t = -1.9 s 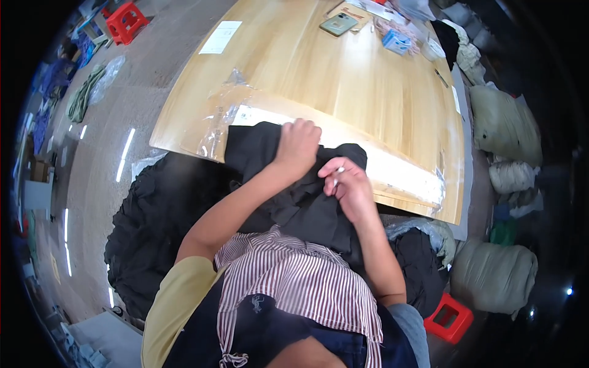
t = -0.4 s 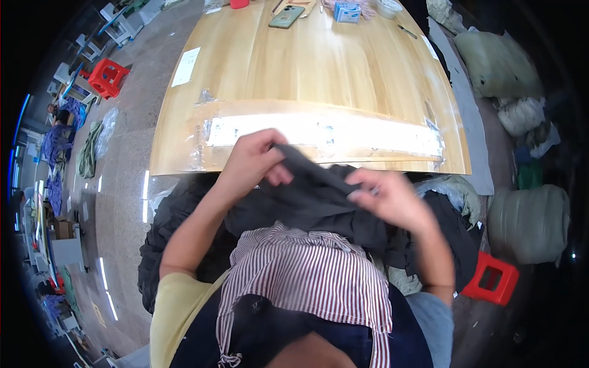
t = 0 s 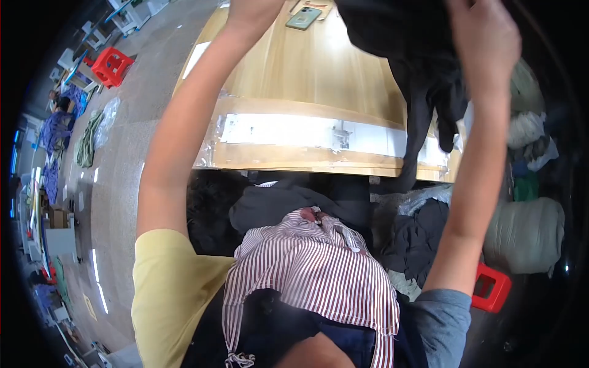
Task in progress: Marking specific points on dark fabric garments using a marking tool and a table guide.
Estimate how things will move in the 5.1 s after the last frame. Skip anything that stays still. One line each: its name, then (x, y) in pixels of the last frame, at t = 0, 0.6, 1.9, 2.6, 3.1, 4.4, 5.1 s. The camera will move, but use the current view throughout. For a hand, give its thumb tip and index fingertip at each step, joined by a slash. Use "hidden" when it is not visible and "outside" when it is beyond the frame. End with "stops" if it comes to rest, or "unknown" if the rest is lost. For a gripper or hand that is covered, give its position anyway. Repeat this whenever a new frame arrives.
white marking chalk: hidden hidden (313, 126) (290, 120) (276, 116) (356, 140) (367, 147)
black garment: (414, 51) (327, 92) (339, 88) (334, 87) (340, 85) hidden hidden
black garment: (281, 202) (281, 202) (281, 202) (281, 202) (281, 202) (281, 202) (236, 224)
left hand: outside (239, 130)/(239, 123) (318, 157)/(314, 136) (319, 156)/(318, 136) (318, 154)/(318, 141) (197, 330)/(194, 331) (197, 217)/(195, 219)

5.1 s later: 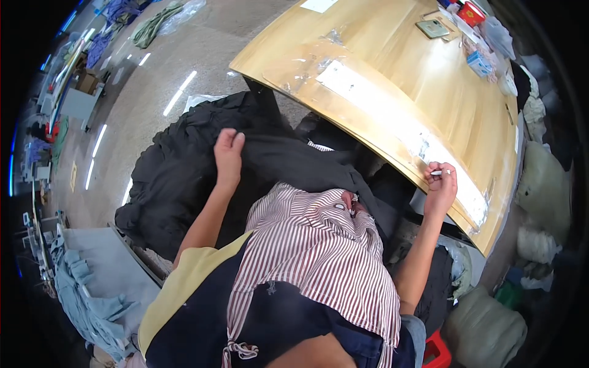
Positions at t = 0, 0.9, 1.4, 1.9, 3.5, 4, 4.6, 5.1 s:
white marking chalk: (438, 172) hidden hidden (415, 219) (316, 202) (374, 173) (425, 146) (425, 144)
black garment: (299, 164) (428, 126) (443, 192) (345, 185) (342, 189) (329, 198) (360, 141) (370, 145)
left hand: (244, 136)/(241, 137) (290, 14)/outside (329, 117)/(318, 109) (324, 146)/(326, 135) (293, 187)/(286, 189) (298, 196)/(305, 184) (336, 94)/(335, 94) (335, 87)/(335, 82)
right hand: (443, 167)/(439, 164) (558, 224)/(562, 203) (538, 281)/(544, 265) (401, 213)/(402, 205) (306, 208)/(296, 201) (327, 171)/(332, 177) (422, 134)/(423, 140) (422, 136)/(424, 139)

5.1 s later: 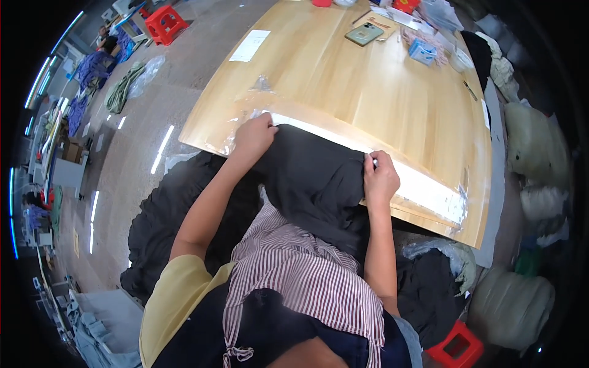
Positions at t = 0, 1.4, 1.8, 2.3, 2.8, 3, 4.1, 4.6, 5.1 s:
white marking chalk: (375, 163) (348, 149) (350, 136) (315, 137) (348, 181) (347, 187) (344, 235) (363, 246) hidden
black garment: (315, 182) (300, 171) (301, 170) (295, 168) (303, 177) (312, 186) (305, 221) (304, 223) (441, 104)
left hand: (274, 134)/(273, 129) (350, 190)/(353, 169) (352, 189)/(355, 168) (349, 186)/(351, 163) (341, 154)/(341, 148) (335, 153)/(336, 147) (298, 200)/(312, 203) (273, 177)/(287, 173) outside
right hand: (369, 156)/(373, 158) (346, 151)/(346, 148) (344, 137)/(346, 136) (317, 137)/(314, 132) (345, 182)/(336, 175) (340, 188)/(333, 180) (324, 239)/(332, 238) (345, 244)/(347, 235) unknown

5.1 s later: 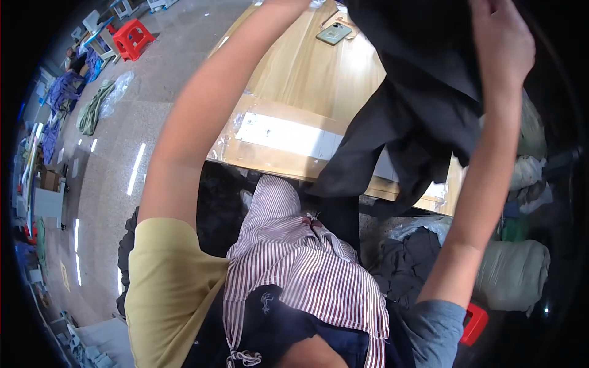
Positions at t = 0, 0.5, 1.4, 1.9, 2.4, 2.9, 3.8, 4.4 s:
white marking chalk: hidden hidden hidden hidden (327, 140) (323, 139) (342, 116) hidden
black garment: (414, 92) (353, 118) (351, 121) (359, 124) (358, 123) (357, 120) (356, 122) (352, 109)
left hand: outside (261, 118)/(261, 115) (283, 150)/(287, 144) (328, 169)/(329, 152) (327, 166)/(329, 151) (327, 166)/(327, 153) (331, 154)/(331, 151) (244, 27)/(247, 16)

